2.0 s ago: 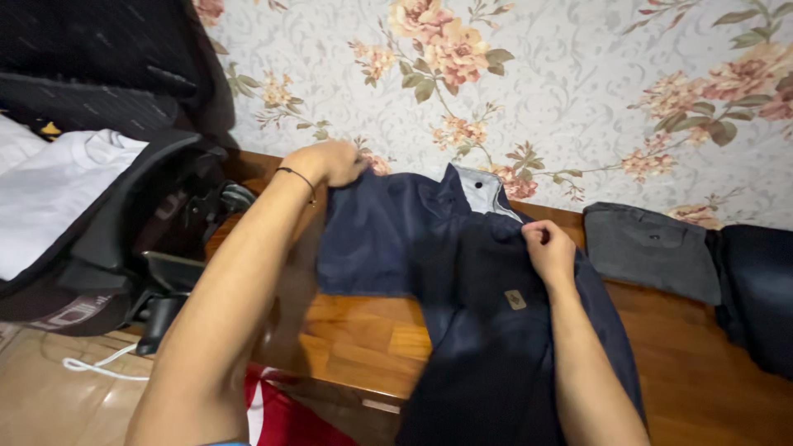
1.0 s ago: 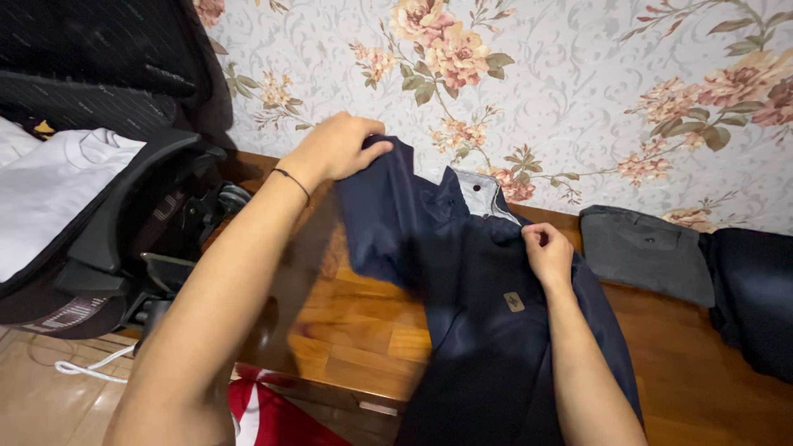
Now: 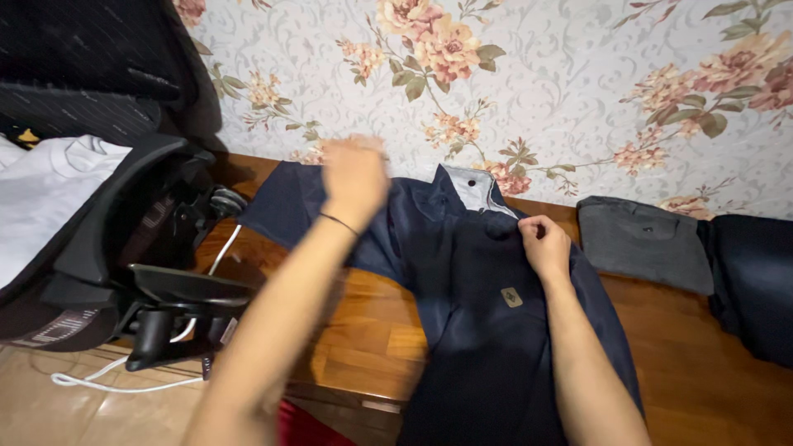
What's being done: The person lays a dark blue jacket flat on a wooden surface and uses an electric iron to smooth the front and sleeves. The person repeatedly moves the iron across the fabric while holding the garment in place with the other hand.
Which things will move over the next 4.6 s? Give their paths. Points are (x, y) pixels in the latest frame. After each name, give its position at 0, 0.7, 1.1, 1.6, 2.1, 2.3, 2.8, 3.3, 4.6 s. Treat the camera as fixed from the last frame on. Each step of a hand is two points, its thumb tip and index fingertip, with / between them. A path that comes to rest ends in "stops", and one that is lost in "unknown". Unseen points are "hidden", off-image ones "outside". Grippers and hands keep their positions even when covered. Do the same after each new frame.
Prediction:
dark blue jacket: (480, 315) (442, 303) (436, 302) (437, 294) (444, 301) (433, 300) (472, 297) (474, 311) (454, 311)
left hand: (374, 161)/(371, 156) (413, 219)/(401, 200) (405, 217)/(393, 198) (407, 213)/(392, 194) (377, 267)/(350, 277) (380, 262)/(361, 270) (376, 251)/(375, 256) (446, 292)/(457, 265) (326, 346)/(338, 327)
right hand: (524, 224)/(525, 224) (496, 402)/(502, 380) (569, 348)/(563, 345) (551, 274)/(559, 257) (509, 250)/(536, 222) (508, 259)/(530, 232) (553, 199)/(577, 175) (491, 277)/(498, 237) (507, 257)/(541, 239)

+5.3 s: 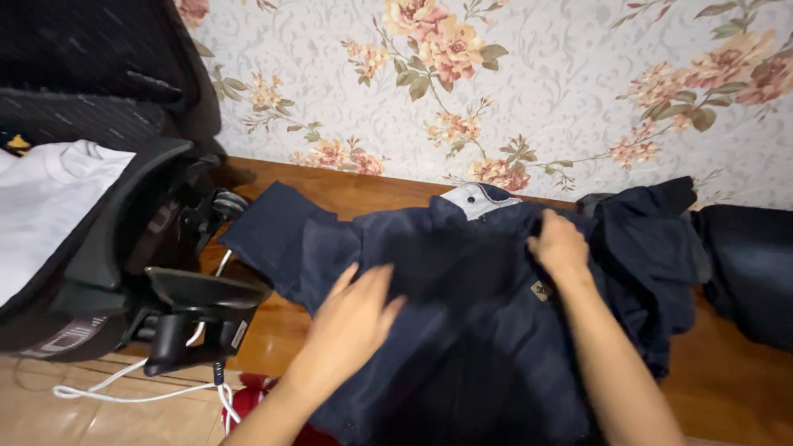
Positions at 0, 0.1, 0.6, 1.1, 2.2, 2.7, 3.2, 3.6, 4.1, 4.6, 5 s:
dark blue jacket: (468, 316) (476, 314) (468, 299) (461, 291) (452, 296) (443, 289) (447, 292) stops
left hand: (393, 306)/(377, 272) (424, 272)/(399, 236) (416, 214)/(401, 184) (449, 232)/(429, 190) (435, 220)/(404, 182) (426, 214)/(393, 179) (427, 220)/(395, 184) (432, 226)/(414, 185) (441, 232)/(416, 195) (274, 350)/(215, 329) (188, 343)/(166, 337)
right hand: (527, 242)/(543, 226) (527, 233)/(538, 214) (523, 232)/(532, 217) (511, 238)/(523, 210) outside outside unknown

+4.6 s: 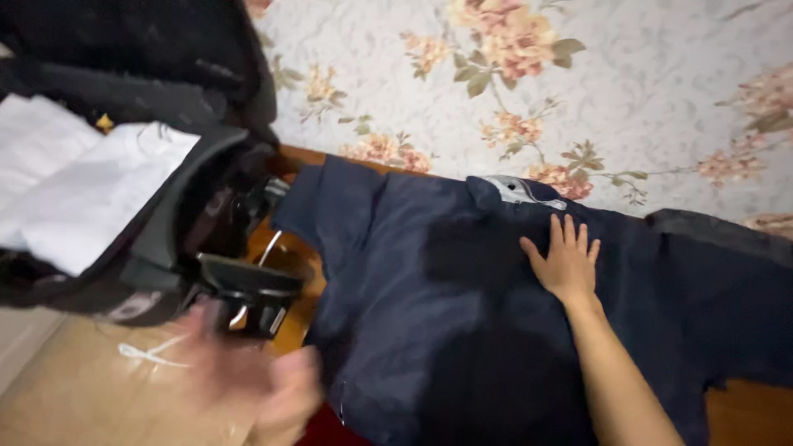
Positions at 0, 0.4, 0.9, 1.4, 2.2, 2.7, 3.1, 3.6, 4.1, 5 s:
black electric iron: (248, 295) (233, 288) (442, 297) (419, 278) (481, 304) (425, 286) (435, 218) (427, 243) (441, 264) (483, 231)
left hand: (309, 349)/(253, 324) (223, 329)/(202, 321) (449, 273)/(425, 259) (444, 249)/(425, 227) (424, 206)/(410, 173) (373, 179)/(378, 171) (344, 168)/(357, 160) (348, 166)/(359, 157) (354, 170)/(368, 168) (363, 171)/(374, 172)
right hand: (520, 240)/(554, 211) (514, 235)/(549, 207) (519, 233)/(549, 205) (519, 238)/(547, 209) (526, 235)/(532, 256) (421, 287)/(435, 253) (428, 221)/(452, 195) (428, 251)/(442, 213) (442, 274)/(460, 239) (486, 237)/(506, 211)

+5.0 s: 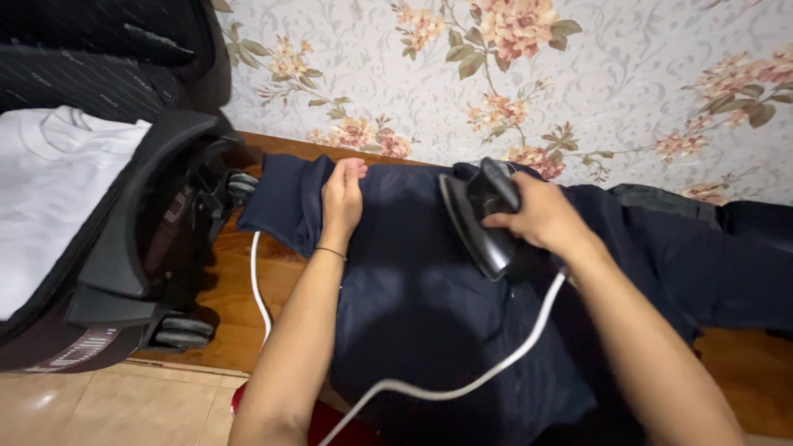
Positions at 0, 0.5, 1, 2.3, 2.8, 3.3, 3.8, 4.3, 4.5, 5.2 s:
black electric iron: (481, 221) (562, 256) (514, 265) (455, 219) (455, 219) (444, 208) (535, 239) (565, 301) (564, 293) (547, 292)
left hand: (350, 162)/(360, 163) (355, 165)/(361, 169) (355, 166)/(360, 172) (357, 165)/(354, 182) (402, 186)/(392, 199) (474, 206)/(449, 208) (536, 241)/(522, 232) (590, 285)/(583, 281) (570, 259)/(560, 258) (461, 212)/(447, 185)
right hand: (486, 227)/(503, 199) (559, 238)/(583, 240) (515, 259)/(535, 241) (544, 218)/(546, 220) (559, 205)/(550, 212) (562, 199)/(548, 209) (655, 204)/(619, 210) (673, 206)/(634, 214) (663, 194)/(627, 212) (544, 290)/(581, 261)

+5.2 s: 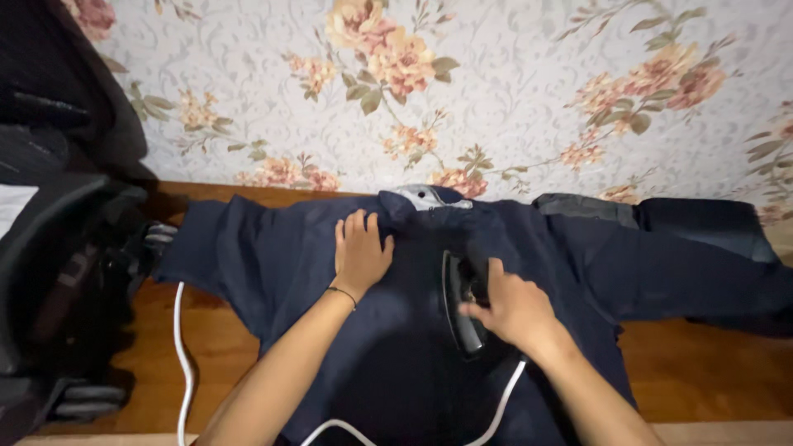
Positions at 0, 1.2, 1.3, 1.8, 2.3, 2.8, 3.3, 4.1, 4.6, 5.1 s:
black electric iron: (473, 304) (500, 240) (492, 253) (478, 303) (478, 318) (511, 312) (495, 299) (479, 246) (518, 318) (540, 309)
left hand: (390, 237)/(373, 213) (376, 244)/(354, 216) (375, 243)/(353, 215) (376, 244)/(353, 215) (374, 245)/(353, 217) (380, 245)/(374, 202) (431, 257)/(434, 228) (425, 253)/(418, 229) stops
right hand: (467, 302)/(498, 270) (493, 243)/(526, 216) (486, 254)/(517, 222) (488, 306)/(497, 265) (480, 332)/(496, 286) (547, 268)/(576, 215) (495, 308)/(516, 251) (479, 256)/(507, 219) (517, 328)/(535, 285) (537, 315)/(565, 281)

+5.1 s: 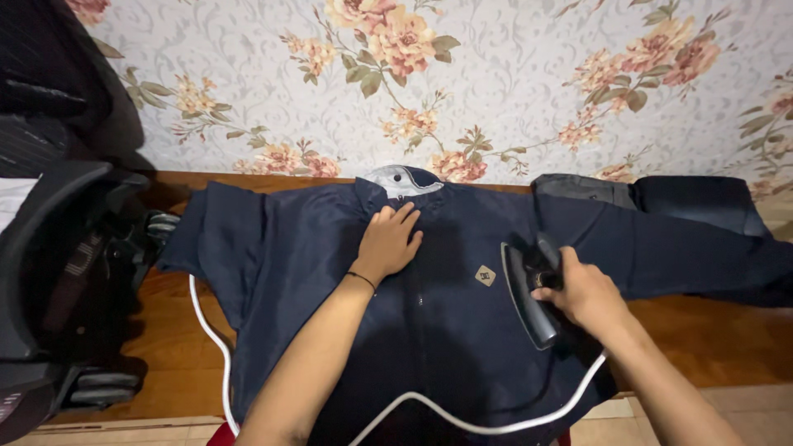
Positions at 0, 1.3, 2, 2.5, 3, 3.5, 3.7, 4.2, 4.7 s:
black electric iron: (535, 289) (477, 228) (462, 305) (466, 321) (542, 305) (501, 295) (515, 289) (485, 310) (488, 317)
left hand: (420, 236)/(416, 213) (420, 232)/(413, 205) (406, 222)/(412, 204) (407, 219)/(411, 203) (407, 217)/(411, 201) (408, 218)/(411, 201) stops
right hand: (533, 294)/(560, 261) (479, 235)/(507, 203) (474, 313)/(479, 269) (474, 338)/(483, 285) (535, 312)/(564, 277) (496, 306)/(522, 272) (510, 295)/(539, 264) (493, 326)/(511, 287) (492, 328)/(510, 289)

